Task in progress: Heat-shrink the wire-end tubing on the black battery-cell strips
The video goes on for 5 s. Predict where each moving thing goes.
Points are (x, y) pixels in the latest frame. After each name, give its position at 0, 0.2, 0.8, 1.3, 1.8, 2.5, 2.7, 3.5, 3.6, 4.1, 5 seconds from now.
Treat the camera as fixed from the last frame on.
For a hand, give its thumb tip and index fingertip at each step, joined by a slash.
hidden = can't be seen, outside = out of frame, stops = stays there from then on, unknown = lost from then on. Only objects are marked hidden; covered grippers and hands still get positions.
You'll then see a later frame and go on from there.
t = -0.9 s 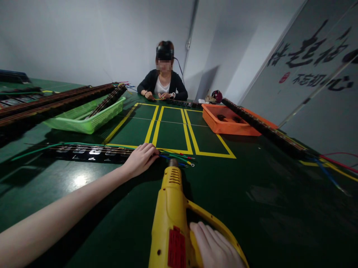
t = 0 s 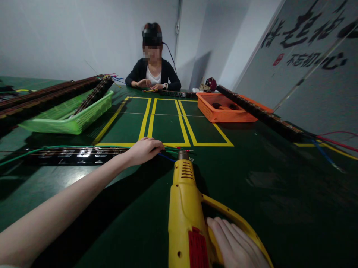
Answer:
yellow heat gun: (178, 215) (179, 215) (167, 213) (190, 209) (181, 209) (178, 210) (187, 208) (166, 209) (163, 211) (186, 210) (166, 218)

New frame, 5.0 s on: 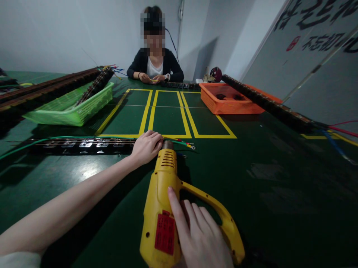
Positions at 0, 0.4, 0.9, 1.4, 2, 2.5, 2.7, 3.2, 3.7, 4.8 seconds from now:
yellow heat gun: (164, 204) (164, 201) (190, 201) (175, 196) (176, 195) (196, 194) (199, 194) (183, 198) (183, 196) (159, 194)
black battery-cell strip with green wire: (98, 146) (99, 146) (99, 146) (101, 146) (100, 146) (100, 145) (99, 144) (105, 140) stops
left hand: (163, 141)/(162, 144) (163, 142)/(162, 144) (163, 142)/(162, 144) (163, 142)/(162, 144) (163, 142)/(162, 144) (166, 145)/(169, 140) (166, 147)/(168, 142) (166, 143)/(166, 144) (158, 136)/(158, 138) (156, 137)/(159, 136)
right hand: (160, 242)/(175, 185) (150, 261)/(171, 184) (179, 264)/(201, 186) (159, 258)/(185, 181) (163, 256)/(185, 181) (186, 245)/(207, 181) (191, 246)/(209, 182) (175, 252)/(193, 182) (177, 246)/(194, 180) (152, 239)/(164, 181)

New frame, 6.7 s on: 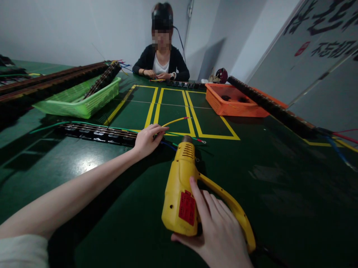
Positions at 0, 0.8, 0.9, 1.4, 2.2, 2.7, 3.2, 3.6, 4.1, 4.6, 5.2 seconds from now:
yellow heat gun: (182, 186) (173, 184) (171, 184) (177, 185) (193, 189) (168, 185) (169, 186) (163, 186) (163, 186) (168, 189) (175, 190)
right hand: (172, 233)/(193, 177) (159, 230)/(183, 174) (159, 230)/(180, 175) (173, 236)/(186, 178) (216, 224)/(212, 203) (193, 220)/(192, 198) (195, 220)/(193, 198) (189, 222)/(187, 199) (185, 221)/(188, 203) (190, 220)/(193, 200) (200, 221)/(199, 201)

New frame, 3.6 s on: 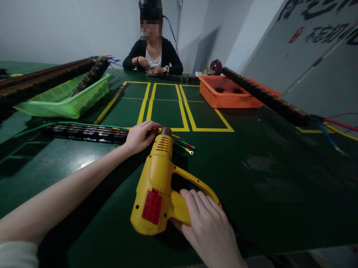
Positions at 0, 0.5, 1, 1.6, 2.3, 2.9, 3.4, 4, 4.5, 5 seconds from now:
yellow heat gun: (156, 182) (155, 182) (160, 185) (168, 185) (155, 189) (177, 188) (160, 187) (172, 188) (177, 185) (152, 179)
right hand: (183, 216)/(180, 194) (179, 215)/(180, 197) (184, 214)/(186, 194) (193, 214)/(191, 195) (181, 219)/(181, 197) (202, 216)/(201, 198) (190, 218)/(186, 198) (195, 215)/(196, 197) (199, 214)/(200, 198) (170, 213)/(176, 194)

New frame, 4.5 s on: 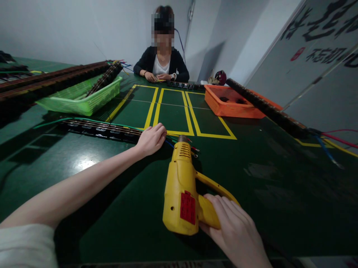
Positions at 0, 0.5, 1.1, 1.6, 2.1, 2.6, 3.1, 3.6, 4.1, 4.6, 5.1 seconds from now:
yellow heat gun: (182, 185) (158, 178) (180, 176) (174, 181) (149, 194) (151, 189) stops
black battery-cell strip with green wire: (113, 132) (112, 132) (112, 130) (113, 131) (112, 130) (111, 129) (127, 127) (210, 104) (248, 103) (244, 103) (245, 104)
left hand: (165, 134)/(166, 135) (164, 129)/(164, 135) (164, 128)/(165, 133) (164, 128)/(167, 133) (149, 119)/(154, 125) (150, 121)/(153, 129) (155, 127)/(158, 133) (158, 130)/(160, 134) stops
right hand: (203, 213)/(204, 198) (175, 211)/(182, 192) (195, 206)/(202, 190) (194, 211)/(197, 194) (170, 237)/(172, 207) (156, 137)/(158, 130) (171, 132)/(174, 125) (237, 113)/(247, 103) (268, 119)/(280, 119) (249, 119)/(257, 118) (257, 117)/(264, 114)

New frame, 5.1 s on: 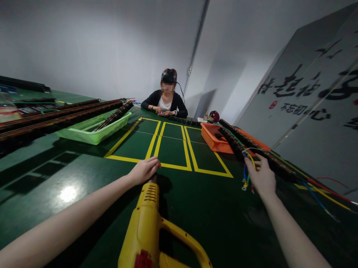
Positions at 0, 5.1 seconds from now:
black battery-cell strip with copper rails: (115, 117) (118, 164)
left hand: (158, 165)/(160, 169) (180, 171)/(174, 172)

